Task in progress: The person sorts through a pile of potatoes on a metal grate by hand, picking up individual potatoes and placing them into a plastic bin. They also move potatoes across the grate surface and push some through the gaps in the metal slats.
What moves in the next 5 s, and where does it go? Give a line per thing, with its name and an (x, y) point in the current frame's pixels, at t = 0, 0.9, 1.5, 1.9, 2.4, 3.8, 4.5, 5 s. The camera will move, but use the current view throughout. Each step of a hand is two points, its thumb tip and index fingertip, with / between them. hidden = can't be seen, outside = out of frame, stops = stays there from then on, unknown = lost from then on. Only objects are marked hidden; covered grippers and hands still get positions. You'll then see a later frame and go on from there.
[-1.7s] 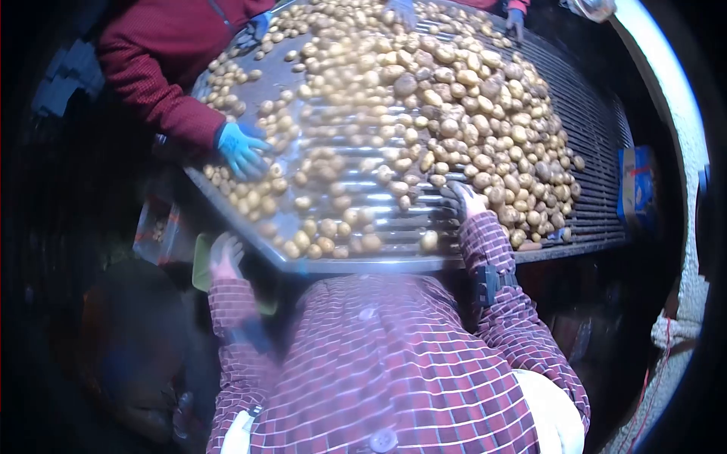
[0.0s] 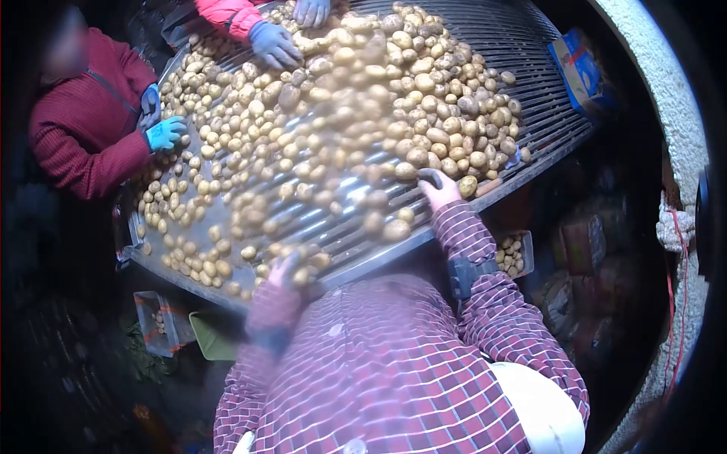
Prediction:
handful of small potatoes: (302, 266) (240, 321) hidden hidden hidden hidden hidden hidden
handful of tan potatoes: hidden hidden hidden (315, 258) (310, 256) (274, 284) (233, 335) hidden
round tan potato: hidden hidden hidden hidden hidden hidden (284, 257) (348, 242)
left hand: (299, 255)/(311, 244) (207, 334)/(224, 310) (267, 251)/(284, 250) (313, 253)/(315, 238) (302, 253)/(301, 237) (264, 276)/(272, 263) (220, 341)/(228, 338) (250, 276)/(239, 262)
right hand: (411, 185)/(408, 175) (361, 219)/(351, 212) (326, 248)/(325, 212) (310, 268)/(314, 239) (332, 224)/(337, 213) (284, 269)/(280, 250) (288, 272)/(275, 248) (346, 229)/(334, 231)

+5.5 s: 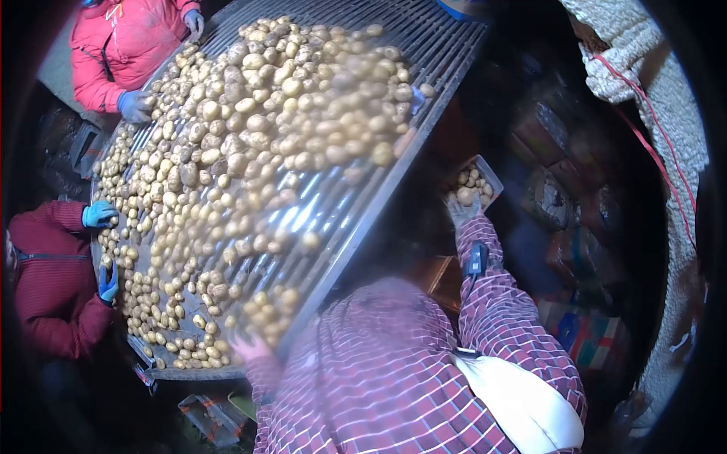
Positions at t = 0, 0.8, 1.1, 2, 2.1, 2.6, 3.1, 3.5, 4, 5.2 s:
handful of large potatoes: hidden (284, 230) (278, 294) (276, 282) (275, 283) (241, 312) (239, 356) (244, 382) (256, 411) hidden
handful of oval potatoes: hidden hidden hidden hidden hidden hidden (294, 212) (285, 238) (243, 312) hidden
left hand: (252, 330)/(238, 325) (246, 283)/(251, 270) (263, 278)/(271, 266) (259, 272)/(267, 260) (258, 275)/(265, 263) (241, 317)/(245, 303) (228, 353)/(233, 336) (226, 388)/(230, 368) (245, 422)/(242, 408) (208, 369)/(206, 360)
right hand: (467, 190)/(456, 190) (295, 209)/(294, 190) (288, 184)/(284, 167) (303, 166)/(303, 152) (301, 157)/(301, 145) (328, 158)/(314, 150) (280, 201)/(271, 203) (287, 247)/(287, 231) (223, 279)/(216, 309) (334, 228)/(333, 219)

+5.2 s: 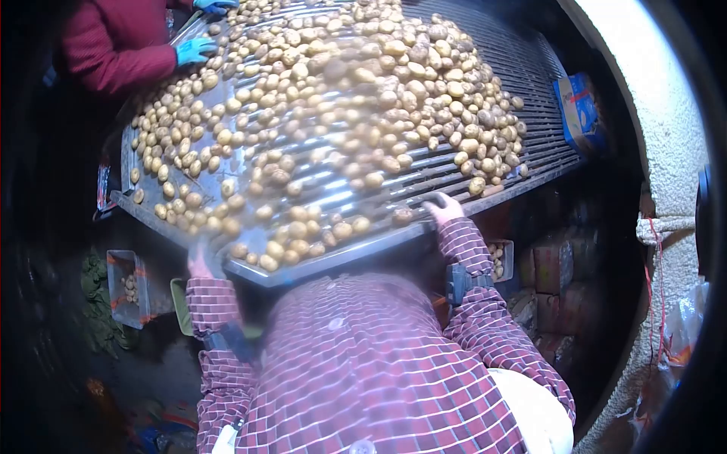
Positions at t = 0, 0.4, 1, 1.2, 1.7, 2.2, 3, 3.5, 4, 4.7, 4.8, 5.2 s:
handful of small brownish potatoes: hidden (378, 219) (374, 206) (374, 207) (359, 212) (343, 191) (347, 209) (319, 216) (294, 248) (256, 280) (218, 290) (109, 301)
left hand: (201, 237)/(204, 228) (370, 234)/(369, 217) (379, 210)/(371, 204) (380, 212)/(371, 195) (371, 191)/(367, 185) (354, 171)/(364, 169) (337, 187)/(354, 186) (303, 203)/(317, 199) (283, 236)/(296, 226) (226, 282)/(240, 262) (206, 299)/(216, 280) (105, 296)/(108, 287)
right hand: (421, 206)/(422, 199) (384, 231)/(380, 200) (377, 193)/(376, 191) (377, 186)/(373, 183) (394, 159)/(387, 146) (384, 150)/(385, 136) (375, 136)/(377, 132) (391, 145)/(388, 139) (319, 200)/(319, 188) (256, 248)/(250, 229) (248, 237)/(241, 227) (292, 210)/(288, 205)

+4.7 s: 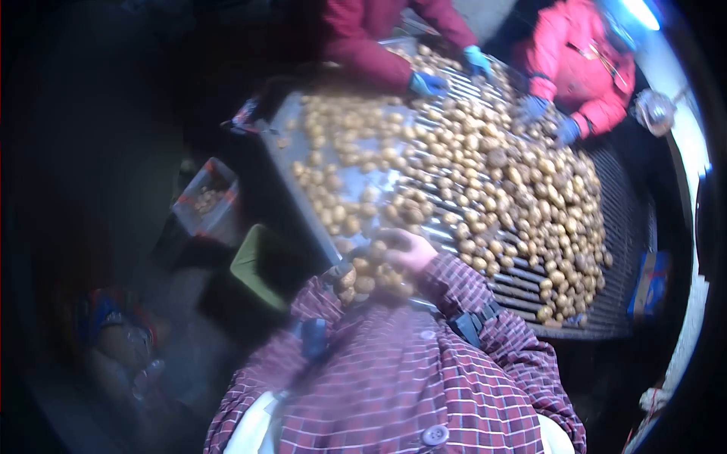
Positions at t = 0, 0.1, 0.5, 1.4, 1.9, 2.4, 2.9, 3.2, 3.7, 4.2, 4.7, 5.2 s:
handful of small brownish potatoes: (359, 278) (319, 264) (196, 195) hidden hidden hidden hidden hidden hidden hidden hidden hidden
handful of large yellow potatoes: hidden hidden hidden hidden (536, 297) (531, 291) (513, 286) (511, 292) (516, 285) (483, 294) (509, 292) (477, 275)
left hand: (337, 263)/(354, 256) (306, 262)/(322, 255) (196, 188)/(203, 184) (431, 233)/(436, 232) (531, 290)/(529, 288) (535, 289)/(533, 277) (519, 261)/(525, 272) (516, 274)/(521, 279) (530, 295)/(528, 283) (499, 286)/(489, 279) (516, 271)/(520, 272) (471, 257)/(481, 257)
right hand: (382, 256)/(380, 239) (381, 244)/(375, 232) (418, 246)/(413, 241) (540, 308)/(549, 311) (551, 301)/(546, 290) (550, 308)/(560, 294) (533, 294)/(533, 282) (556, 283)/(558, 278) (539, 271)/(539, 261) (538, 273)/(547, 263) (566, 251)/(572, 240) (554, 268)/(557, 254)

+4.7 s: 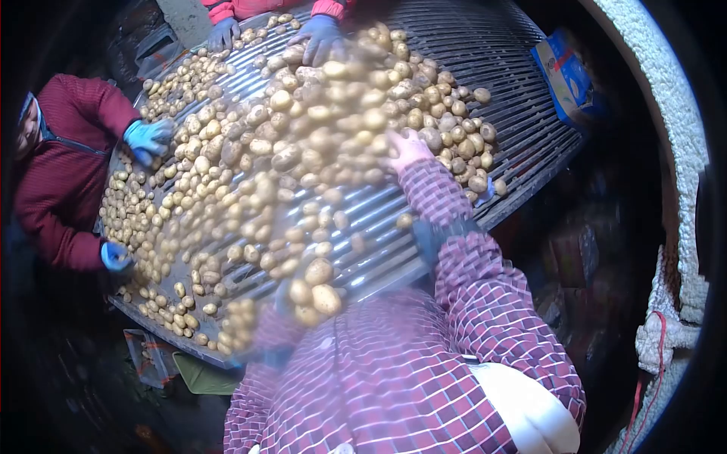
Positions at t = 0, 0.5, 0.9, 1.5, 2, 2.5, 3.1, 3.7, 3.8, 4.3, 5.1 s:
handful of large yellow potatoes: (315, 292) (273, 299) (223, 331) (210, 379) hidden hidden hidden hidden hidden hidden hidden
handful of round potatoes: hidden (393, 174) (304, 249) hidden hidden hidden hidden hidden hidden hidden hidden
left hand: (301, 267)/(318, 253) (247, 294)/(265, 278) (201, 349)/(208, 330) (201, 395)/(202, 386) (171, 318)/(160, 310) (223, 288)/(218, 273) (192, 316)/(188, 300) (189, 361)/(178, 353) (201, 353)/(185, 340) (233, 343)/(209, 313) (143, 274)/(127, 256)
right hand: (377, 162)/(381, 139) (386, 188)/(382, 165) (304, 236)/(294, 224) (199, 383)/(182, 371) (366, 221)/(375, 208) (254, 268)/(262, 243) (185, 310)/(184, 285) (281, 321)/(288, 279) (244, 333)/(252, 295) (244, 328)/(234, 288) (208, 256)/(207, 245)

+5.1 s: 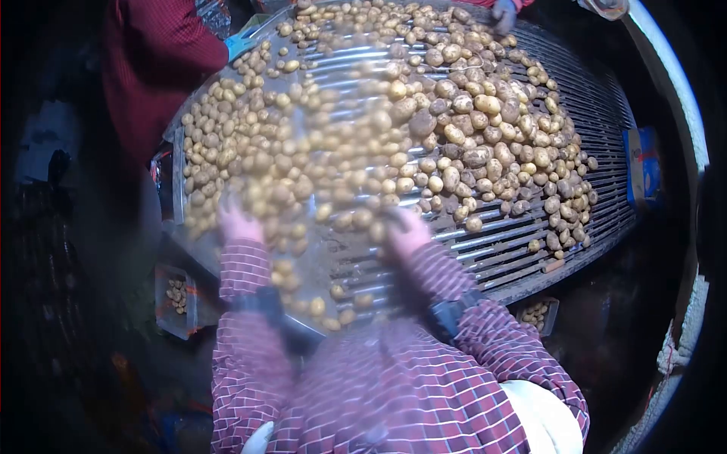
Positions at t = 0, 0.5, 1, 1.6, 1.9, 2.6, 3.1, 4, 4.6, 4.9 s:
handful of yellow potatoes: hidden hidden (360, 275) (361, 279) (328, 270) (305, 266) (303, 264) (325, 244) (333, 260) (337, 286)
left hand: (252, 214)/(237, 185) (358, 234)/(367, 222) (360, 268)/(363, 257) (357, 250)/(372, 245) (325, 243)/(339, 237) (295, 233)/(310, 226) (285, 241)/(302, 234) (294, 256)/(311, 248) (292, 273)/(306, 259) (284, 296)/(296, 278)
right hand: (385, 224)/(382, 210) (433, 233)/(433, 219) (442, 186)/(451, 176) (454, 213)/(459, 197) (459, 198)/(468, 186) (415, 172)/(427, 156) (340, 157)/(341, 140) (379, 101)/(387, 83) (369, 249)/(364, 222) (368, 169)/(364, 156)

